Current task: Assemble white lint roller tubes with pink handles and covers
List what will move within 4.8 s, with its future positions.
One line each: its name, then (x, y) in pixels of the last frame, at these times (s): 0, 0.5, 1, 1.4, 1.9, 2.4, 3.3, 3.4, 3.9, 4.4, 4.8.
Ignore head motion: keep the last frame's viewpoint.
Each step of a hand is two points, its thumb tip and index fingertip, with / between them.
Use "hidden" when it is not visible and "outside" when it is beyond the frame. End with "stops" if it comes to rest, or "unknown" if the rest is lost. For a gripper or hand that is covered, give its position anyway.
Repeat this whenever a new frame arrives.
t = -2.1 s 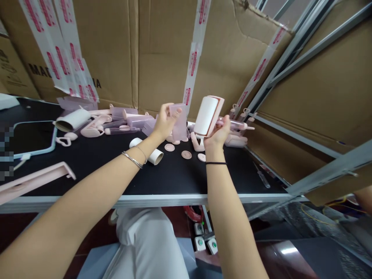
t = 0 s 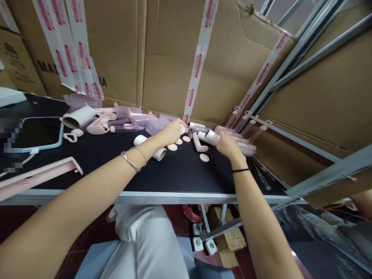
white lint roller tube: (212, 138) (176, 126) (183, 127) (179, 129) (171, 115) (178, 122) (185, 126) stops
round pink end cap: (172, 147) (172, 147) (172, 147) (172, 147) (173, 146) (202, 125) (200, 127) (199, 127) (200, 125) (199, 127) (197, 128)
left hand: (180, 129)/(185, 126) (174, 116)/(174, 120) (180, 118)/(180, 121) (181, 123)/(178, 122) (164, 110)/(162, 115) (172, 116)/(170, 119) (179, 119)/(177, 118) (179, 119)/(178, 119) (176, 118)/(177, 121) stops
right hand: (213, 143)/(214, 134) (177, 133)/(175, 122) (184, 134)/(181, 122) (179, 136)/(177, 126) (167, 147)/(170, 141) (202, 122)/(196, 122) (202, 120)/(192, 113) (197, 119)/(191, 115) (201, 120)/(195, 115) (202, 122)/(191, 117) (201, 121)/(192, 113)

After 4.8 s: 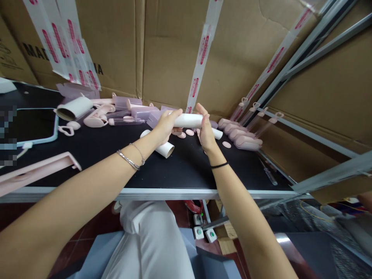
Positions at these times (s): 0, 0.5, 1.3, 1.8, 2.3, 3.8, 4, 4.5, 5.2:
white lint roller tube: (188, 121) (203, 117) (217, 119) (207, 128) (205, 123) (213, 122) stops
pink roller frame: (181, 129) (181, 129) (181, 129) (184, 125) (205, 106) (212, 106) (212, 106) (212, 106) (211, 112)
left hand: (182, 110)/(180, 115) (164, 121)/(158, 112) (161, 116)/(161, 109) (179, 131)/(180, 130) (185, 130)/(193, 130) (202, 137)/(206, 119) (202, 137)/(205, 121) (201, 136)/(205, 120) (201, 140)/(206, 115)
right hand: (208, 113)/(197, 105) (213, 110)/(216, 117) (233, 116)/(229, 119) (218, 114)/(217, 120) (216, 109)/(213, 110) (225, 106)/(222, 107) (226, 106)/(223, 107) (226, 106)/(222, 106) (226, 109)/(220, 113)

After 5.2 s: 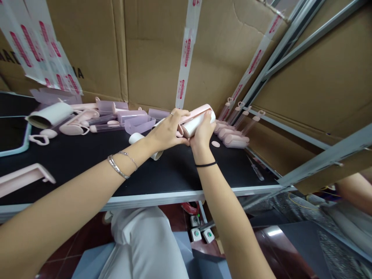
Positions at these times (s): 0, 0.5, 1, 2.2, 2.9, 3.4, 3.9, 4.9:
white lint roller tube: (198, 123) (191, 117) (196, 123) (183, 121) (176, 124) (148, 110) (153, 113) (162, 117)
pink roller frame: (195, 113) (188, 109) (192, 117) (194, 115) (184, 121) (156, 108) (162, 111) (171, 116)
translucent purple cover: (139, 125) (139, 125) (147, 121) (171, 118) (171, 123) (141, 109) (148, 111) (156, 116)
left hand: (188, 142)/(190, 116) (182, 132)/(184, 107) (148, 132)/(141, 126) (175, 111)/(170, 109) (180, 117)/(174, 113) (150, 97)/(150, 103) (160, 103)/(153, 108) (168, 105)/(170, 112)
right hand: (210, 110)/(205, 114) (199, 109)/(191, 108) (202, 111)/(194, 114) (194, 111)/(190, 117) (188, 116)/(180, 110) (193, 124)/(188, 121) (177, 132)/(182, 131) unknown

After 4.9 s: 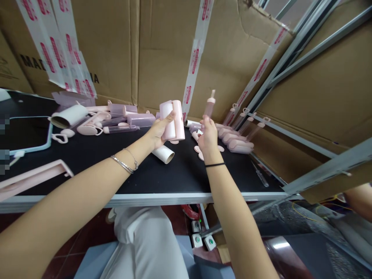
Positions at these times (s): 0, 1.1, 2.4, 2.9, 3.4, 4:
white lint roller tube: (171, 121) (171, 122) (178, 123) (254, 153) (248, 155) (248, 154)
translucent pink roller handle: hidden (216, 125) (214, 119) (274, 133) (266, 137) (263, 139)
left hand: (177, 110)/(178, 116) (181, 113)/(178, 117) (181, 108)/(177, 112) (171, 108)/(166, 111) (171, 112)/(165, 111) (173, 119)/(171, 115)

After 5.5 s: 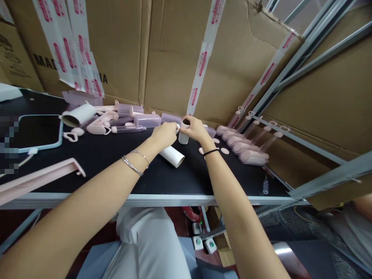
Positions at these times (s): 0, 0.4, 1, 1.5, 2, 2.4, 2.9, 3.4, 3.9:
white lint roller tube: (184, 132) (186, 137) (191, 129) (185, 118) (174, 110) (179, 114) (187, 121) (185, 123) (189, 112)
round pink end cap: hidden hidden (177, 132) (175, 110) (157, 108) (162, 112) hidden hidden hidden
round pink end cap: (203, 151) (203, 151) (203, 151) (204, 151) (204, 151) (201, 135) (204, 121) (201, 125) hidden
left hand: (172, 131)/(176, 130) (174, 158)/(178, 147) (179, 142)/(181, 130) (186, 112)/(180, 99) (162, 101)/(161, 102) (168, 105)/(167, 106) (177, 114)/(175, 115) (175, 115)/(173, 115) (183, 109)/(177, 108)
right hand: (181, 129)/(180, 122) (184, 132)/(184, 128) (195, 123)/(196, 122) (194, 113)/(184, 123) (194, 147)/(203, 138) (197, 132)/(201, 133) (203, 113)/(197, 112) (203, 113)/(188, 111) (205, 115)/(195, 118)

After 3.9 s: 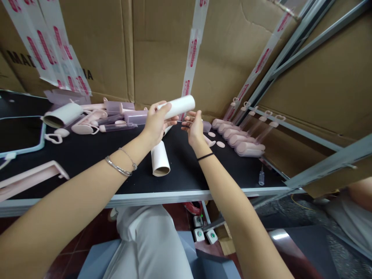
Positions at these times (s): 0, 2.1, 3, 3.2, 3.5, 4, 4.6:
white lint roller tube: (177, 106) (147, 108) (166, 114) (170, 116) (168, 113) (161, 108) hidden
pink roller frame: (209, 141) (209, 141) (196, 116) (185, 119) (180, 112) (172, 106) (166, 103)
right hand: (197, 109)/(187, 113) (144, 93)/(139, 93) (195, 107)/(192, 106) (186, 104)/(177, 107) (182, 106)/(175, 114) (173, 109)/(171, 118) (159, 118)/(157, 120)

